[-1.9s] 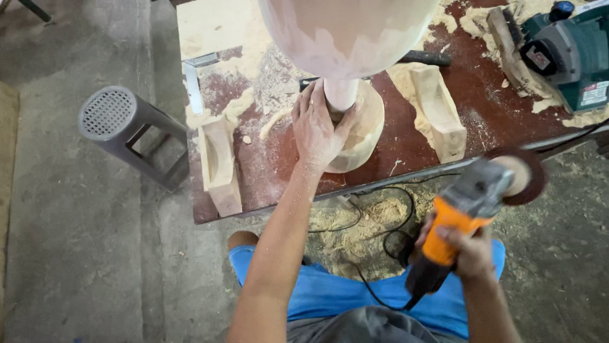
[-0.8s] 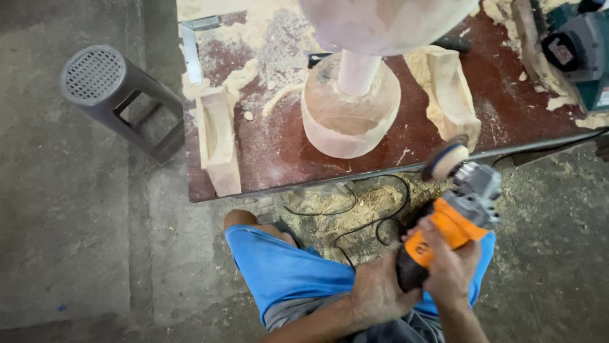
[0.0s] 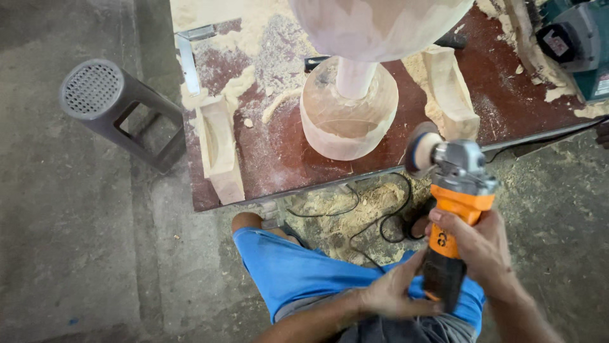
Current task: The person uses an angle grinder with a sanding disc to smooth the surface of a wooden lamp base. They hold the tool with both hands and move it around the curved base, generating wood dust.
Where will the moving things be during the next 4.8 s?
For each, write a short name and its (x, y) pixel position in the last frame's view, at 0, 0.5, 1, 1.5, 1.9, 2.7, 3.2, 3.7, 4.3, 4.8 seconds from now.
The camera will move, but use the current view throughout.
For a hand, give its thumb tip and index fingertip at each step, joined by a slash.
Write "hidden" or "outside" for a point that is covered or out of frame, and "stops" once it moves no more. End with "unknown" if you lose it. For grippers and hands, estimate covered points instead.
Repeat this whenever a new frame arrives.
orange and black angle grinder: (457, 212) (442, 171) (418, 154) (443, 138) (447, 148) (440, 137) (425, 155) (436, 147) (418, 161) (462, 143)
left hand: (443, 304)/(435, 231) (443, 209)/(445, 189) (416, 170)/(431, 165) (443, 157)/(457, 155) (457, 185)/(447, 166) (449, 158)/(449, 146) (440, 195)/(429, 175) (442, 175)/(438, 169) (430, 195)/(422, 171) (471, 179)/(466, 163)
right hand: (437, 215)/(436, 205) (411, 190)/(439, 146) (388, 175)/(399, 137) (414, 161)/(432, 126) (419, 174)/(436, 145) (409, 158)/(426, 133) (392, 179)/(405, 143) (403, 168)/(416, 136) (392, 182)/(408, 140) (429, 163)/(443, 141)

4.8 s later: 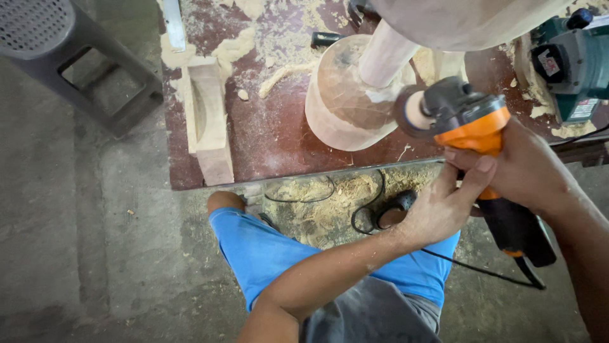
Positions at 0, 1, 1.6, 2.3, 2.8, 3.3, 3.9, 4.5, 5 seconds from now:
orange and black angle grinder: (481, 141) (422, 126) (472, 133) (403, 118) (445, 129) (479, 117) (436, 142) (421, 151) (440, 143)
left hand: (485, 179)/(476, 162) (429, 150)/(429, 147) (485, 175)/(470, 151) (414, 140)/(406, 138) (461, 152)/(438, 152) (490, 172)/(508, 135) (448, 169)/(438, 167) (431, 181)/(424, 181) (448, 166)/(438, 169)
right hand: (446, 157)/(459, 136) (384, 149)/(398, 116) (434, 149)/(449, 138) (367, 141)/(380, 111) (409, 152)/(423, 124) (446, 130)/(454, 125) (406, 161)/(415, 122) (395, 170)/(408, 133) (409, 162)/(423, 131)

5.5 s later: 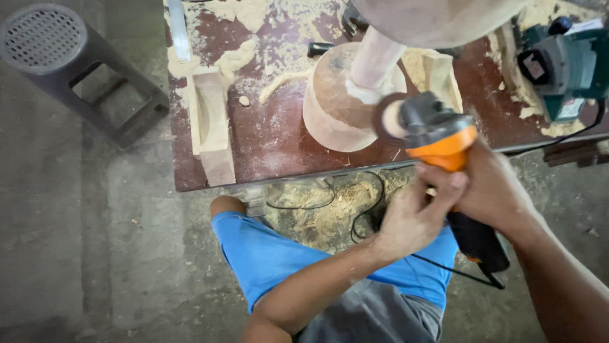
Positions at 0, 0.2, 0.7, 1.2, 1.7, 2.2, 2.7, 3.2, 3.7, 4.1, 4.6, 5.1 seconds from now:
orange and black angle grinder: (449, 159) (405, 153) (456, 140) (396, 162) (460, 143) (389, 169) (440, 158) (424, 154) (463, 143) (412, 126) (440, 121) (407, 119)
left hand: (447, 190)/(437, 180) (410, 170)/(412, 179) (464, 164)/(451, 163) (412, 176)/(390, 155) (471, 166)/(454, 147) (393, 181)/(378, 151) (444, 172)/(441, 153) (452, 172)/(431, 152) (486, 192)/(498, 173) (432, 162)/(415, 140) (470, 156)/(442, 146) (434, 172)/(446, 146)
right hand: (421, 168)/(440, 142) (383, 168)/(409, 125) (425, 145)/(448, 128) (370, 170)/(411, 152) (432, 145)/(462, 139) (384, 175)/(409, 152) (422, 157)/(450, 136) (398, 168)/(418, 132) (436, 154)/(436, 138) (384, 148)/(381, 122) (409, 141)/(412, 127) (380, 152)/(371, 132)

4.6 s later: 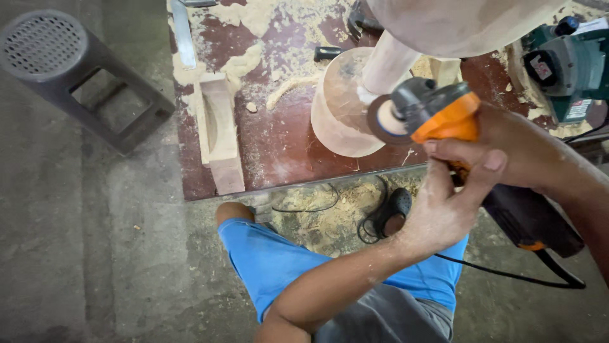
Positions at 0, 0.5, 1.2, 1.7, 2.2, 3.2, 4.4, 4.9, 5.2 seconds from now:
orange and black angle grinder: (461, 131) (427, 129) (436, 126) (452, 129) (501, 136) (500, 208) (432, 123) (429, 125) (427, 121)
left hand: (496, 166)/(461, 154) (456, 182)/(468, 156) (473, 158)/(441, 143) (489, 155)/(458, 133) (513, 214)/(499, 174) (439, 243)/(455, 219) (427, 166)/(411, 139) stops
right hand: (430, 151)/(430, 136) (401, 163)/(389, 143) (401, 148)/(406, 130) (424, 149)/(430, 134) (473, 148)/(475, 130) (547, 226)/(530, 205) (469, 263)/(509, 262) (460, 260)/(493, 257) (467, 257)/(501, 256)

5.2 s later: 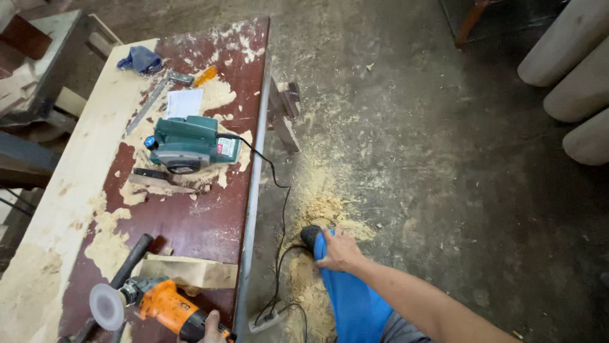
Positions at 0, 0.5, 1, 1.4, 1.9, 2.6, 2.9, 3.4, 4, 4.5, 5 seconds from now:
orange and black angle grinder: (168, 307) (167, 307) (174, 306) (182, 315) (257, 320) (283, 316) (279, 308) (259, 337) outside outside outside
left hand: (217, 304)/(190, 317) (212, 307)/(188, 319) (223, 314)/(196, 326) (230, 323)/(204, 330) outside/(276, 337) outside/(289, 332) outside/(290, 330) outside outside outside outside
right hand: (319, 265)/(326, 225) (317, 265)/(323, 225) (317, 264)/(323, 224) (314, 264)/(320, 223) (294, 311)/(290, 311) (271, 329)/(257, 340) (269, 313)/(252, 325) (260, 326)/(250, 327) outside outside outside

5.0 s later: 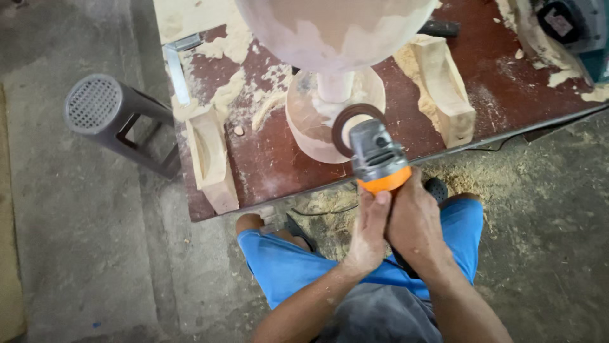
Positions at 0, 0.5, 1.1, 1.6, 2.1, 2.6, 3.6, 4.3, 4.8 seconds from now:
orange and black angle grinder: (386, 185) (424, 171) (379, 189) (428, 170) (383, 179) (458, 201) (456, 217) (426, 215) (373, 214)
goblet-shaped wooden lamp base: (335, 78) (335, 78) (335, 78) (335, 78) (335, 78) (333, 66) (335, 76) (347, 96) (347, 96)
left hand: (381, 194)/(384, 166) (425, 185)/(427, 167) (380, 199)/(384, 175) (430, 186)/(428, 174) (385, 189)/(387, 165) (369, 67)/(336, 36) (354, 74)/(342, 62) (376, 224)/(366, 217) (376, 227)/(382, 209)
right hand: (381, 189)/(404, 175) (408, 176)/(429, 157) (373, 195)/(395, 174) (404, 174)/(433, 158) (393, 189)/(409, 163) (439, 196)/(461, 185) (443, 209)/(458, 198) (399, 212)/(431, 197) (357, 222)/(388, 198)

